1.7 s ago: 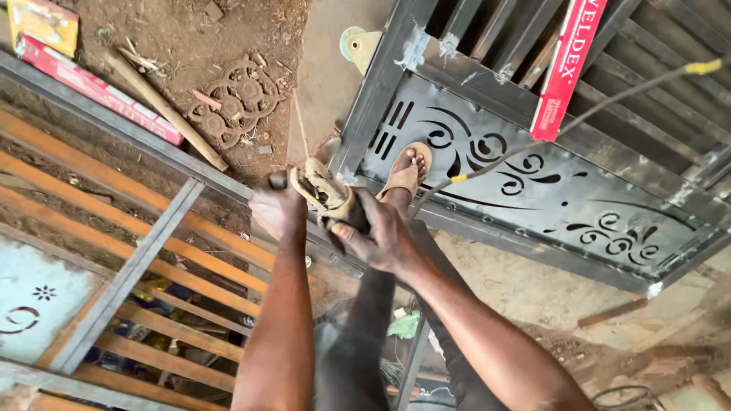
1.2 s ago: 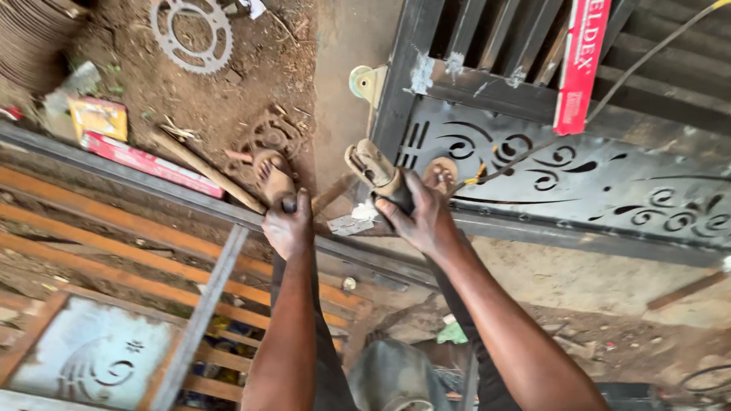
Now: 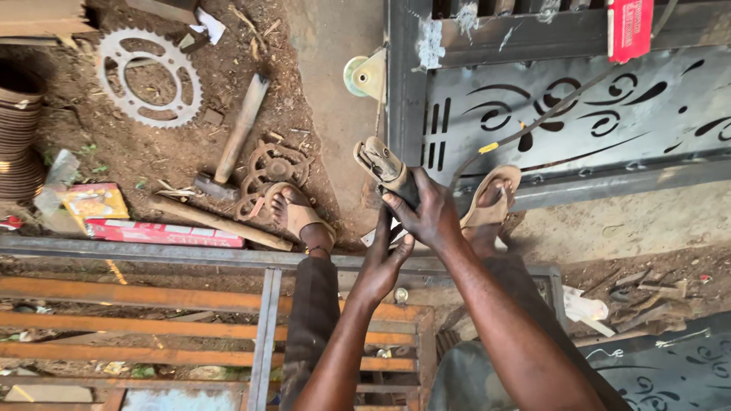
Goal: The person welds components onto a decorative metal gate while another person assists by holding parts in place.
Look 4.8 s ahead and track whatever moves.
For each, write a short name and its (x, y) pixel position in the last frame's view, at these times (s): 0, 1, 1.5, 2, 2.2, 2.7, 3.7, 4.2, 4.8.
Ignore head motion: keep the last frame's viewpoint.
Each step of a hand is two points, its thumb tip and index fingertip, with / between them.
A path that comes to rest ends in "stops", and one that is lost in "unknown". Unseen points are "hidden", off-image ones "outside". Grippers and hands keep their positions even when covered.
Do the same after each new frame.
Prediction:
welding electrode holder with rod: (389, 172) (394, 163) (398, 158) (398, 157) (400, 157) (398, 155) (397, 149) stops
left hand: (413, 237)/(384, 200) (426, 232)/(375, 194) (426, 230)/(377, 192) (424, 228)/(380, 192) (426, 228)/(382, 188) (423, 226)/(378, 190) (421, 224)/(387, 194) (420, 223)/(378, 185) (422, 220)/(377, 184)
right hand: (386, 197)/(404, 169) (394, 183)/(404, 171) (397, 180)/(407, 172) (397, 177)/(400, 169) (398, 177)/(408, 167) (395, 175)/(407, 163) (397, 171)/(400, 161) (396, 173)/(402, 161) (395, 170)/(410, 152)

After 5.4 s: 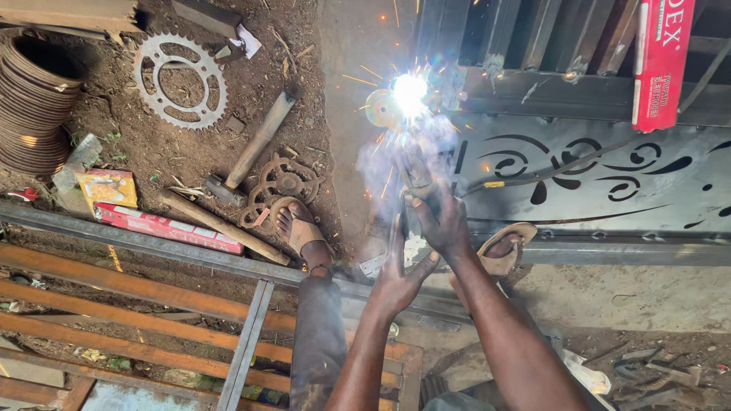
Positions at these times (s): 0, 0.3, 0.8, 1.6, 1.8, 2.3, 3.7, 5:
welding electrode holder with rod: (419, 180) (418, 179) (418, 180) (416, 180) (420, 183) (417, 184) (417, 183) (410, 195)
right hand: (417, 199)/(427, 180) (416, 200)/(428, 183) (416, 200)/(425, 191) (417, 207)/(427, 182) (418, 209)/(425, 187) (418, 207)/(429, 179) (417, 207)/(426, 180) (406, 216)/(421, 193)

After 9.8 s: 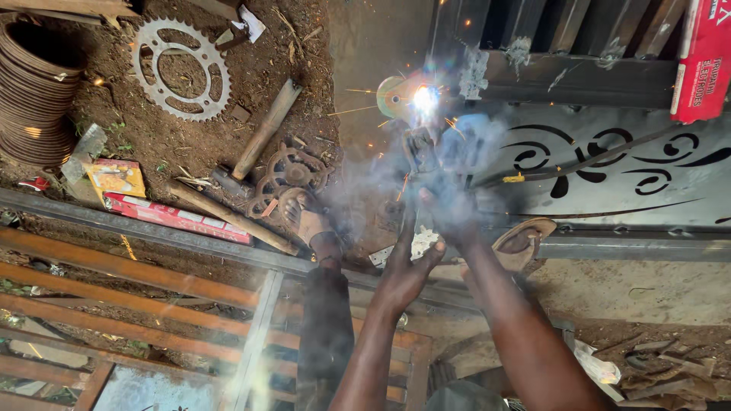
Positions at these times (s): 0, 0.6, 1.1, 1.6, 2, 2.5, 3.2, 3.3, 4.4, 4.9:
left hand: (442, 248)/(410, 207) (440, 246)/(406, 214) (440, 244)/(409, 213) (437, 244)/(406, 208) (438, 245)/(404, 213) (439, 247)/(404, 219) stops

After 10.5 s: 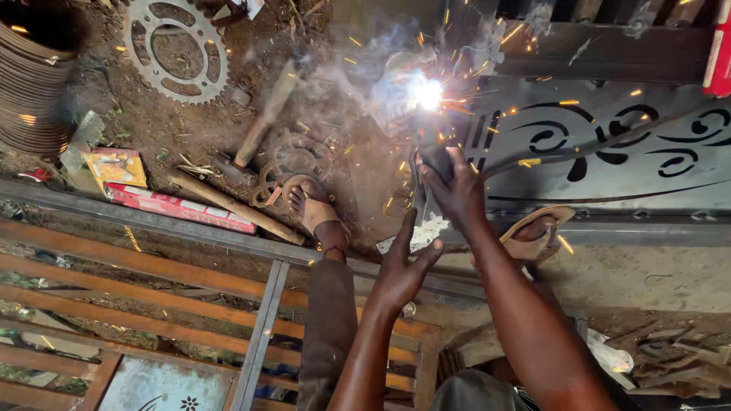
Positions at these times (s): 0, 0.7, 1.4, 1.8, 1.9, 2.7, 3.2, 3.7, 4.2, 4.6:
welding electrode holder with rod: (431, 145) (418, 152) (424, 154) (417, 150) (419, 151) (423, 151) (419, 146) (415, 147) (423, 143) (429, 147)
left hand: (441, 243)/(411, 209) (424, 235)/(401, 210) (420, 238)/(398, 211) (419, 237)/(400, 210) (419, 238)/(398, 208) (418, 236)/(397, 206) (416, 232)/(397, 209) (418, 233)/(397, 206) (422, 234)/(404, 208) (429, 234)/(407, 206)
right hand: (421, 167)/(441, 151) (414, 182)/(435, 166) (411, 174)/(438, 154) (410, 174)/(433, 155) (410, 174)/(432, 155) (410, 171)/(439, 155) (412, 175)/(435, 153) (417, 177)/(440, 157) (426, 175)/(449, 158) (428, 174)/(452, 158)

